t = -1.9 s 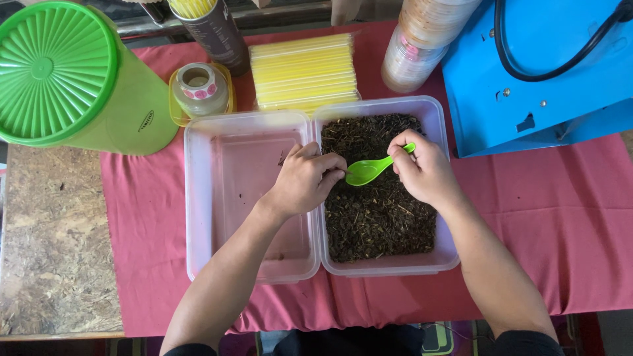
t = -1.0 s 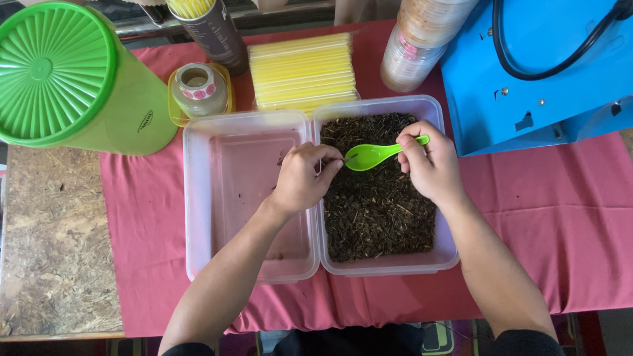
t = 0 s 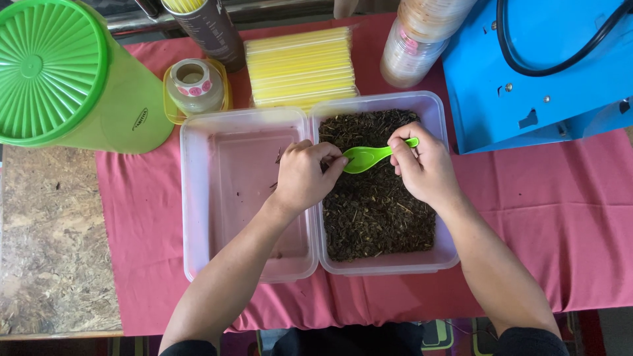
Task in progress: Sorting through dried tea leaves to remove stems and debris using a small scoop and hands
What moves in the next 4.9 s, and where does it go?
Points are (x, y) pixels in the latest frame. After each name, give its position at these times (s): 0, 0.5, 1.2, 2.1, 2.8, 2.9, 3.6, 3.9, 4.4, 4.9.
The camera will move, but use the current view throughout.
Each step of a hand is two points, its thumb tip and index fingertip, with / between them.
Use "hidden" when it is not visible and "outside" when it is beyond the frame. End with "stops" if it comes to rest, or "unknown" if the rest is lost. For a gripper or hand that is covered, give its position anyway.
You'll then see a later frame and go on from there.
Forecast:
green plastic spoon: (376, 155) (376, 154) (375, 153) (374, 160) (376, 151) (381, 147) (388, 137) (396, 137) (392, 154) (393, 153)
left hand: (340, 158)/(339, 156) (344, 167)/(342, 159) (336, 161)/(342, 161) (283, 162)/(284, 158) (360, 180)/(363, 179) (355, 172)/(359, 170) (360, 177)/(359, 175) stops
right hand: (396, 140)/(391, 148) (396, 140)/(391, 147) (399, 140)/(394, 144) (396, 142)/(392, 149) (397, 137)/(393, 143) (405, 135)/(401, 141) (397, 135)/(397, 134) (406, 133)/(405, 131) (400, 150)/(401, 153) (404, 145)/(405, 152)

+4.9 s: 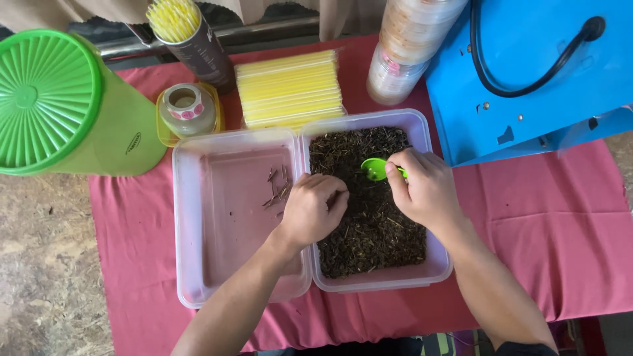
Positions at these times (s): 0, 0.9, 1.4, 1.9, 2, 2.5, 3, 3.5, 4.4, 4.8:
green plastic spoon: (381, 169) (406, 171) (382, 169) (374, 170) (375, 170) (372, 170) (371, 172) (371, 159) (363, 182) (374, 170)
left hand: (345, 193)/(345, 193) (343, 188)/(343, 186) (342, 187)/(344, 185) (343, 186)/(344, 183) (342, 187)/(345, 182) (334, 186)/(340, 173) (336, 185)/(337, 182) (338, 178)/(339, 175) (329, 171)/(333, 166) (332, 172)/(334, 169)
right hand: (391, 162)/(392, 168) (412, 158)/(414, 169) (384, 158)/(387, 165) (383, 161)/(382, 169) (387, 159)/(386, 169) (381, 159)/(380, 165) (380, 161)/(380, 168) (378, 174)/(376, 170) (376, 176)/(372, 179) (382, 161)/(384, 166)

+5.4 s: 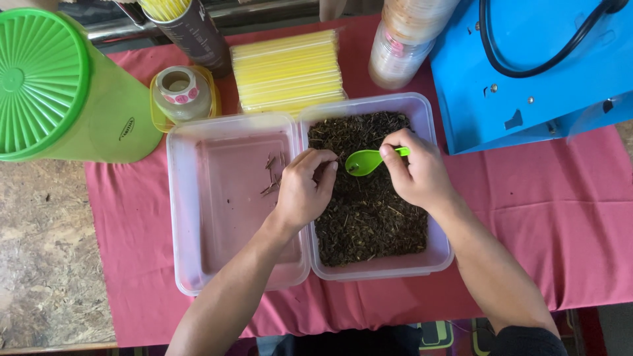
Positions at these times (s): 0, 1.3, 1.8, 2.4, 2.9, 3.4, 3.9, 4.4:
green plastic spoon: (373, 159) (372, 163) (368, 166) (359, 160) (355, 169) (370, 157) (378, 151) (376, 151)
left hand: (334, 162)/(336, 158) (334, 162)/(335, 158) (334, 162)/(336, 158) (331, 160)/(335, 156) (332, 160)/(336, 157) (333, 161)/(335, 158) (340, 167)/(339, 163) (344, 169)/(340, 161)
right hand: (383, 144)/(382, 151) (385, 152)/(386, 160) (381, 149)/(380, 155) (370, 168)/(365, 169) (364, 174)/(364, 178) (387, 142)/(383, 151) (399, 134)/(395, 143) (394, 135)/(390, 144)

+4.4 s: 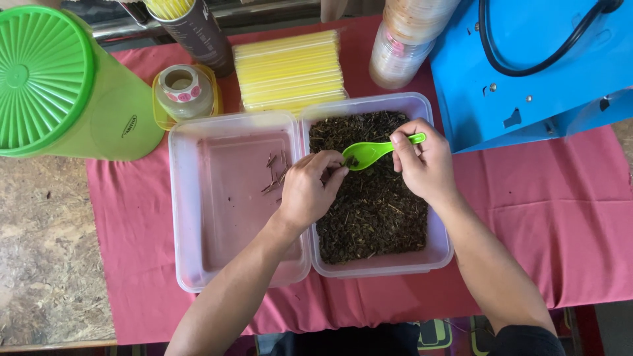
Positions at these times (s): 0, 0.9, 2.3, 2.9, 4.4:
right hand: (394, 134)/(391, 143) (388, 138)/(384, 150) (388, 150)/(388, 156) (382, 153)/(385, 159) (388, 141)/(386, 146)

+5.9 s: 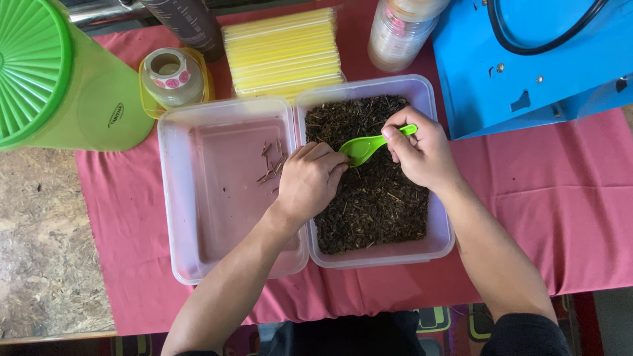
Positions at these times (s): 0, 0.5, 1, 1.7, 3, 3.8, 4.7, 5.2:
green plastic spoon: (372, 145) (370, 147) (374, 143) (365, 144) (373, 118) (381, 128) (369, 144) (366, 145)
left hand: (344, 165)/(344, 162) (342, 162)/(341, 162) (340, 154)/(341, 156) (329, 158)/(330, 160) (341, 173)/(345, 172) (335, 159)/(335, 160) (335, 156)/(337, 156) (332, 154)/(336, 154)
right hand: (384, 129)/(384, 140) (382, 131)/(382, 140) (388, 125)/(385, 137) (376, 142)/(375, 147) (383, 127)/(377, 117) (398, 118)/(391, 124) (380, 132)/(378, 139) (378, 130)/(375, 135)

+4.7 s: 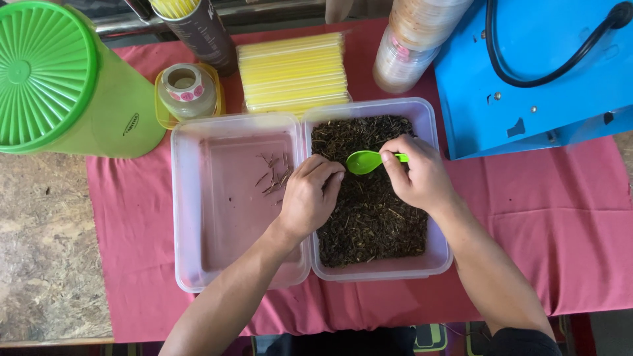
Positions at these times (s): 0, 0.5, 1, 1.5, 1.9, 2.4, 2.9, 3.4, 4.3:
left hand: (340, 171)/(342, 171) (337, 169)/(341, 169) (332, 166)/(337, 166) (326, 164)/(333, 160) (325, 166)/(333, 163) (326, 169)/(335, 166) (339, 179)/(343, 175) (332, 165)/(333, 166) (329, 163)/(328, 165)
right hand: (384, 149)/(382, 156) (382, 148)/(379, 152) (384, 150)/(379, 151) (384, 147)/(379, 145) (377, 152)/(371, 154) (380, 149)/(376, 150) (387, 144)/(385, 148) (386, 163)/(385, 164) (380, 164)/(379, 165)

